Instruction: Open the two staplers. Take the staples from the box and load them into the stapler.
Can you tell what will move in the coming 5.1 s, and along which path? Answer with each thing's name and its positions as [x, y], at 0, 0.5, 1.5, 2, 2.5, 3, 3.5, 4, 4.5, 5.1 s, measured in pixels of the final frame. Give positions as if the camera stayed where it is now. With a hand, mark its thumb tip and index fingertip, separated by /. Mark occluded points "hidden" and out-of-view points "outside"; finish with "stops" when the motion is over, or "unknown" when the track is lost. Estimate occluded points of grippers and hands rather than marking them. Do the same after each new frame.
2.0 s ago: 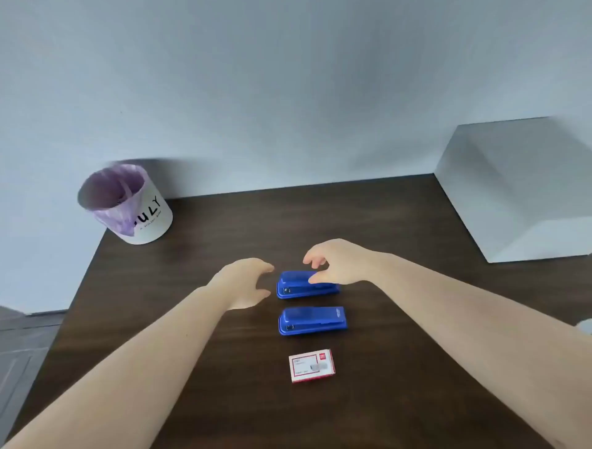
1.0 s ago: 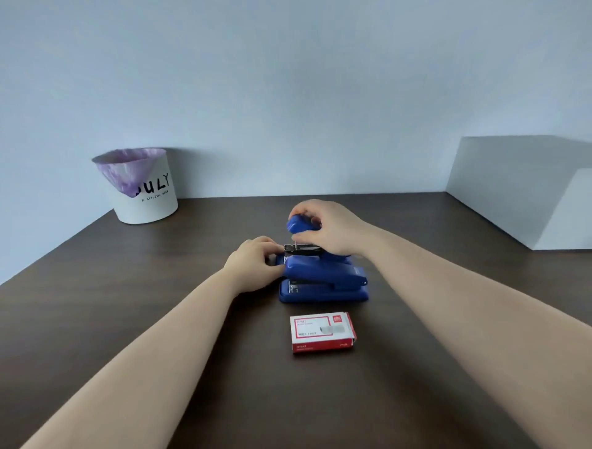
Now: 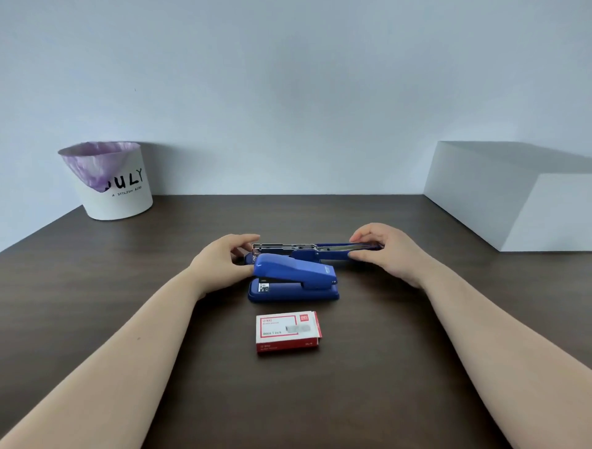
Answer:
blue stapler: [294, 279] [282, 277] [311, 283] [304, 284] stops
red and white staple box: [288, 331] [288, 331] [288, 331] [288, 331] [291, 330] [292, 329] [296, 320] [293, 318] [293, 321] [296, 323]
strip of staples: hidden hidden hidden hidden hidden hidden hidden hidden [318, 318] [317, 248]
left hand: [259, 266]/[262, 238] [265, 281]/[265, 280] [265, 299]/[259, 287] [269, 281]/[249, 270] [297, 359]/[293, 310] [292, 350]/[282, 320] [291, 340]/[283, 308] [293, 340]/[278, 309] [291, 339]/[279, 311] [290, 349]/[290, 305]
right hand: [348, 254]/[350, 241] [274, 277]/[273, 245] [372, 288]/[370, 269] [327, 279]/[324, 268] [310, 315]/[303, 289] [322, 341]/[320, 317] [340, 341]/[341, 307] [319, 324]/[309, 312] [326, 316]/[319, 320] [324, 257]/[323, 253]

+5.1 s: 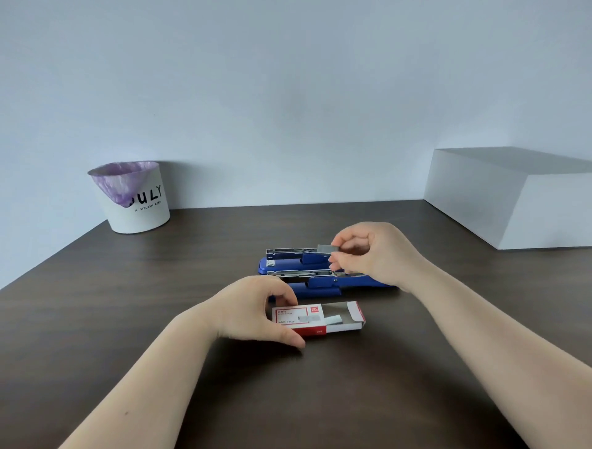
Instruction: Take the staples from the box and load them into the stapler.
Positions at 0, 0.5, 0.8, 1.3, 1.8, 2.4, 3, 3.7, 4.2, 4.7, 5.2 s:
blue stapler: [305, 260] [305, 260] [298, 257] [290, 260] [286, 261] [293, 262] stops
strip of staples: [327, 249] [301, 242] [301, 249] [288, 252] [280, 251] hidden hidden hidden hidden hidden hidden
strip of staples: [333, 320] [333, 320] [333, 320] [333, 320] [333, 320] [333, 320] [333, 319] [334, 269] [311, 270] [308, 274] [318, 273]
left hand: [306, 339]/[304, 302] [244, 252]/[258, 244] [270, 266]/[278, 250] [273, 270]/[276, 257] [273, 270]/[276, 257] [251, 254]/[251, 255] [311, 338]/[302, 310] [307, 327]/[299, 305] [266, 282]/[268, 259] [271, 284]/[268, 268] [271, 285]/[269, 269]
right hand: [333, 257]/[332, 253] [308, 239]/[308, 244] [306, 242]/[306, 250] [292, 248]/[290, 250] [297, 245]/[306, 257] [309, 273]/[309, 274] [333, 317]/[328, 312] [343, 269]/[337, 268] [317, 263]/[317, 270] [312, 268]/[314, 275] [329, 263]/[324, 275]

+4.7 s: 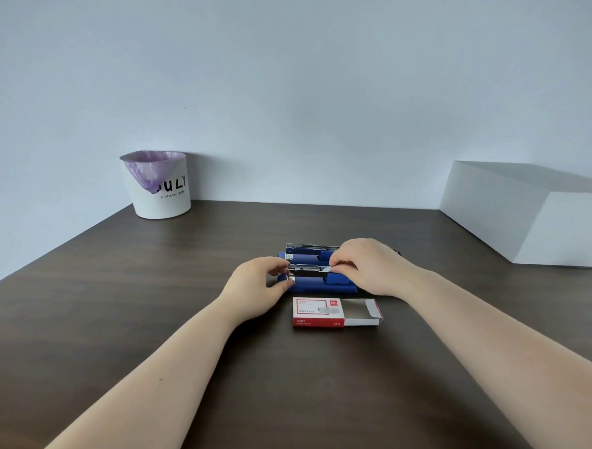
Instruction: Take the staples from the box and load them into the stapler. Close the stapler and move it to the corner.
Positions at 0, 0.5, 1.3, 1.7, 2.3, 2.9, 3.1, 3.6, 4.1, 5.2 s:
blue stapler: [313, 254] [313, 254] [313, 254] [313, 254] [313, 254] [313, 254] [313, 254] [313, 254] [335, 251] [308, 235]
blue stapler: [322, 280] [323, 279] [313, 280] [318, 280] [338, 279] stops
strip of staples: [327, 269] [337, 269] [306, 267] hidden hidden hidden hidden hidden hidden hidden
left hand: [291, 276]/[288, 261] [290, 277]/[289, 262] [291, 278]/[288, 261] [288, 276]/[287, 257] [314, 323]/[310, 299] [318, 324]/[310, 300] [318, 324]/[312, 300] [268, 259]/[268, 252] [290, 260]/[286, 248] [277, 253]/[276, 255]
right hand: [332, 264]/[333, 270] [349, 261]/[342, 272] [319, 263]/[316, 274] [324, 261]/[316, 262] [360, 321]/[360, 303] [341, 327]/[341, 297] [339, 326]/[348, 306] [380, 249]/[379, 235] [374, 262]/[375, 254] [337, 266]/[343, 251]

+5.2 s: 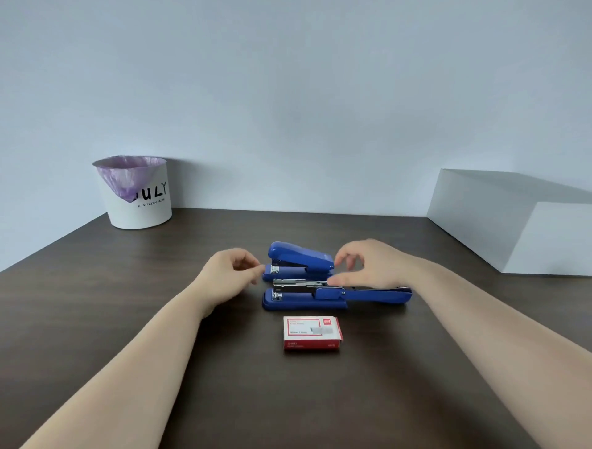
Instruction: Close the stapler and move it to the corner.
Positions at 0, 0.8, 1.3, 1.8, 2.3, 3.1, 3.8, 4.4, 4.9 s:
blue stapler: [301, 261] [301, 261] [301, 261] [301, 261] [310, 241] [389, 236] [448, 211] [442, 206] [453, 206]
blue stapler: [328, 295] [313, 285] [301, 289] [308, 282] [314, 279] [325, 257] [379, 224] [398, 215] [412, 216]
left hand: [262, 267]/[262, 269] [276, 306]/[275, 288] [274, 305]/[270, 287] [282, 281]/[277, 297] [320, 253]/[293, 272] [322, 245]/[314, 252] [379, 225]/[369, 226] [406, 212]/[392, 220] [412, 211]/[405, 224]
right hand: [326, 281]/[332, 264] [317, 258]/[305, 223] [283, 275]/[281, 262] [337, 258]/[334, 249] [320, 263]/[323, 262] [366, 252]/[378, 254] [431, 231]/[436, 236] [438, 221]/[442, 223] [445, 220]/[446, 222]

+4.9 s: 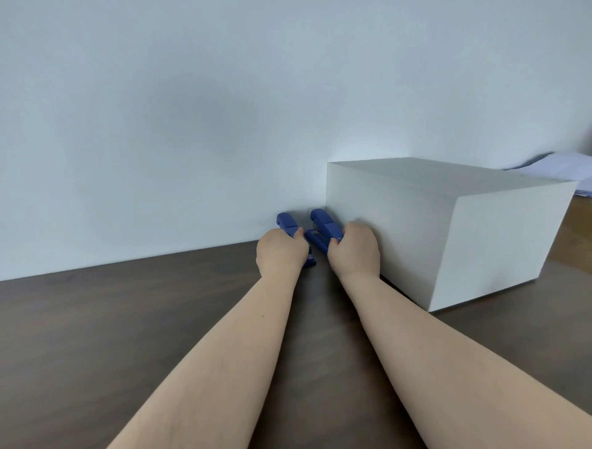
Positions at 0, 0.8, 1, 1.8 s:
blue stapler: [326, 231] [329, 231] [330, 230] [338, 221]
blue stapler: [296, 237] [308, 238] stops
left hand: [297, 228]/[290, 250] [301, 234]/[298, 250] [304, 235]/[306, 251] [267, 241]/[272, 244]
right hand: [341, 235]/[345, 235] [348, 232]/[347, 237] [349, 233]/[348, 238] [345, 240]/[346, 248]

